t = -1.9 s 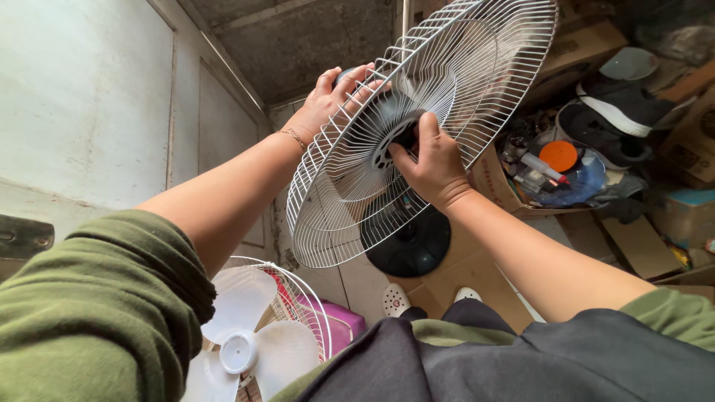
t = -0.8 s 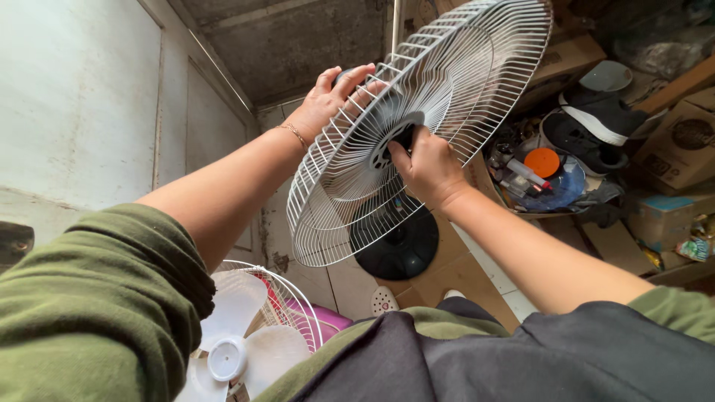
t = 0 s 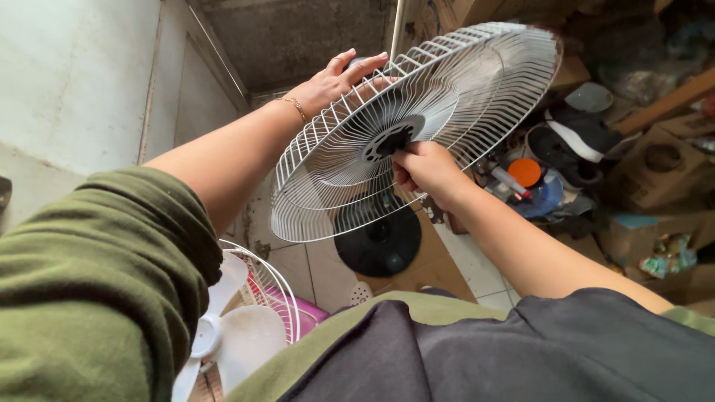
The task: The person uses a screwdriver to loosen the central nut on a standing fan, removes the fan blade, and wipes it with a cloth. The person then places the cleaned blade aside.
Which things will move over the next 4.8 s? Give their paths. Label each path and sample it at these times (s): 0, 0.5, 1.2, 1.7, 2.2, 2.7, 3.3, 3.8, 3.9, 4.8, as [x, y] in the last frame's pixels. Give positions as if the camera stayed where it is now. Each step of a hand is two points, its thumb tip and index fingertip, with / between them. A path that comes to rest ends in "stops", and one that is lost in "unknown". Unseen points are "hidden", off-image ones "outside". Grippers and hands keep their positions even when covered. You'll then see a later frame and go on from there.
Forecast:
screwdriver with stars-and-stripes handle: hidden hidden [191, 392] [191, 392] [191, 392] [191, 392] [191, 392] [191, 392] [191, 392] [217, 364]
left hand: [363, 110]/[393, 77] [224, 90]/[207, 68] [354, 140]/[363, 143] [349, 135]/[361, 132] [349, 130]/[360, 129] [358, 121]/[363, 130] [360, 124]/[365, 134] [356, 152]/[354, 156] [348, 172]/[346, 173] [240, 332]/[227, 332]
right hand: [396, 155]/[397, 170] [387, 142]/[384, 158] [379, 125]/[372, 138] [371, 128]/[371, 142] [369, 118]/[365, 135] [371, 123]/[365, 138] [369, 127]/[362, 139] [378, 130]/[370, 148] [380, 132]/[373, 151] [358, 234]/[359, 237]

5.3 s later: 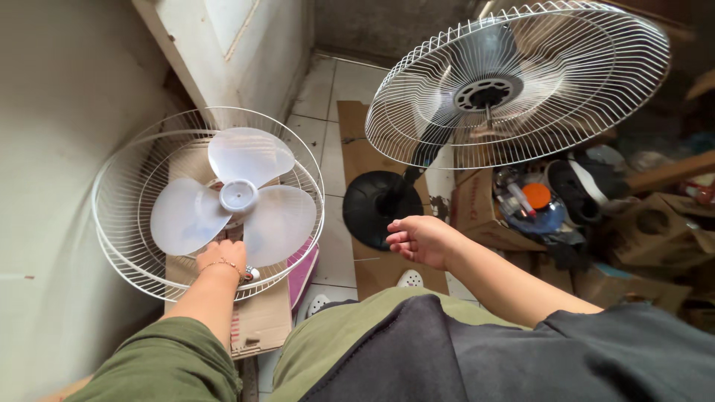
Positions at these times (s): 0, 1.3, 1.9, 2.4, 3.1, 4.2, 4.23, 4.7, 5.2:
screwdriver with stars-and-stripes handle: [244, 269] [426, 232] [592, 193] [577, 166] [574, 153] [581, 162] [580, 162] [585, 160] [574, 162]
left hand: [244, 267]/[238, 251] [389, 224]/[400, 203] [470, 172]/[466, 157] [505, 140]/[516, 145] [513, 144]/[522, 146] [511, 135]/[516, 137] [512, 136]/[516, 137] [520, 135]/[512, 141] [514, 128]/[521, 133]
right hand: [395, 225]/[392, 229] [415, 192]/[394, 211] [520, 185]/[515, 176] [516, 174]/[514, 168] [526, 173]/[519, 172] [519, 185]/[534, 184] [521, 184]/[532, 184] [525, 181]/[534, 179] [515, 176]/[529, 179]

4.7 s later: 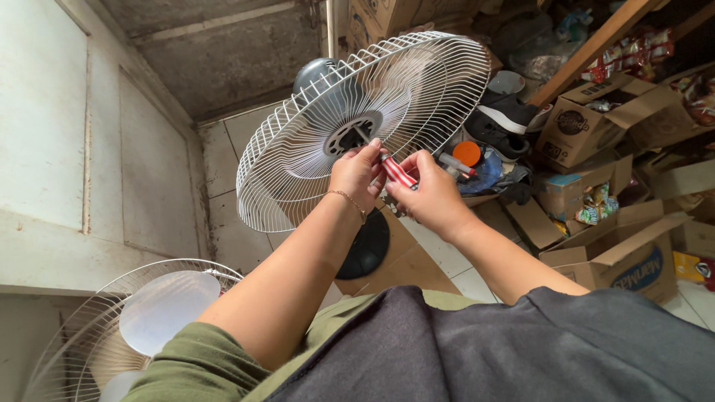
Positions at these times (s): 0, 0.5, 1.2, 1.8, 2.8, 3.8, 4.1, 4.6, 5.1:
left hand: [376, 140]/[375, 147] [368, 136]/[378, 136] [369, 137]/[374, 137] [369, 140]/[378, 140] [370, 133]/[368, 137] [364, 130]/[371, 135] [359, 131]/[369, 134] [363, 137]/[368, 137] [369, 142]/[369, 140]
right hand: [393, 184]/[402, 176] [384, 184]/[401, 177] [397, 168]/[398, 173] [405, 162]/[398, 174] [395, 164]/[398, 167] [383, 175]/[396, 166] [395, 158]/[391, 167] [389, 175]/[391, 175] [388, 185]/[401, 169]

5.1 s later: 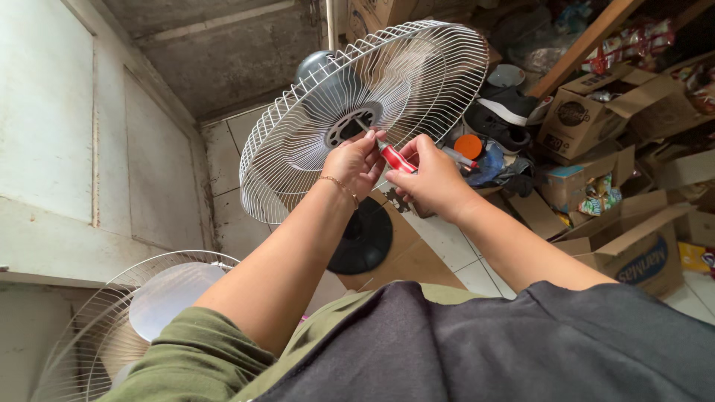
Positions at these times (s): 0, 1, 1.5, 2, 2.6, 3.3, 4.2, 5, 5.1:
screwdriver with stars-and-stripes handle: [392, 157] [393, 157] [394, 162] [393, 161] [393, 160] [382, 156] [374, 155] [401, 167] [406, 172]
left hand: [371, 134]/[372, 133] [373, 132]/[377, 131] [371, 133]/[373, 130] [364, 131]/[374, 129] [366, 132]/[374, 131] [357, 126]/[354, 130] [344, 128]/[356, 125] [370, 146]/[372, 141] [376, 149]/[379, 142]
right hand: [391, 176]/[404, 160] [393, 167]/[402, 160] [399, 155]/[394, 165] [397, 157]/[393, 164] [399, 160]/[393, 166] [374, 167]/[385, 160] [374, 148]/[367, 161] [401, 178]/[401, 171] [406, 183]/[406, 178]

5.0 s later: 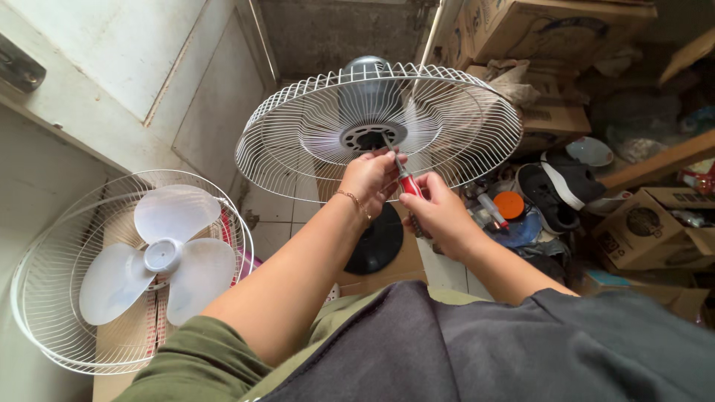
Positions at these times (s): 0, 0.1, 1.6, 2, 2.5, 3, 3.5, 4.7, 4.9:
left hand: [390, 156]/[395, 151] [395, 160]/[400, 155] [397, 166]/[409, 167] [401, 149]/[408, 163] [400, 161]/[410, 172] [407, 152]/[416, 166] [411, 153]/[418, 165] [412, 148]/[420, 161] [409, 153]/[419, 160]
right hand: [403, 196]/[408, 189] [406, 202]/[410, 198] [418, 196]/[412, 198] [420, 201]/[410, 203] [421, 196]/[415, 205] [411, 201]/[421, 198] [414, 198]/[423, 195] [425, 191]/[416, 198] [412, 204]/[428, 192]

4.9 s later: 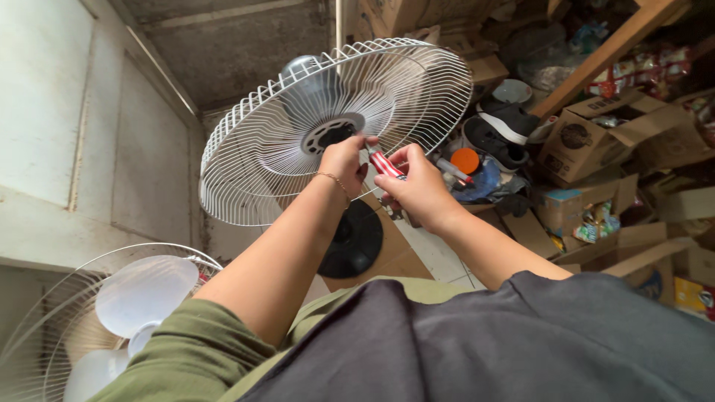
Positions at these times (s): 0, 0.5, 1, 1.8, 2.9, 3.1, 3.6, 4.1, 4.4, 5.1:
left hand: [363, 137]/[374, 140] [364, 135]/[373, 145] [363, 138]/[374, 147] [362, 140]/[371, 150] [361, 143]/[373, 152] [361, 146]/[376, 152] stops
right hand: [379, 180]/[391, 166] [376, 178]/[392, 165] [389, 162]/[380, 172] [380, 190]/[393, 173] [377, 188]/[390, 178] [383, 178]/[384, 184] [379, 182]/[384, 179] [375, 190]/[385, 180] [393, 174]/[380, 186] [387, 180]/[392, 180]

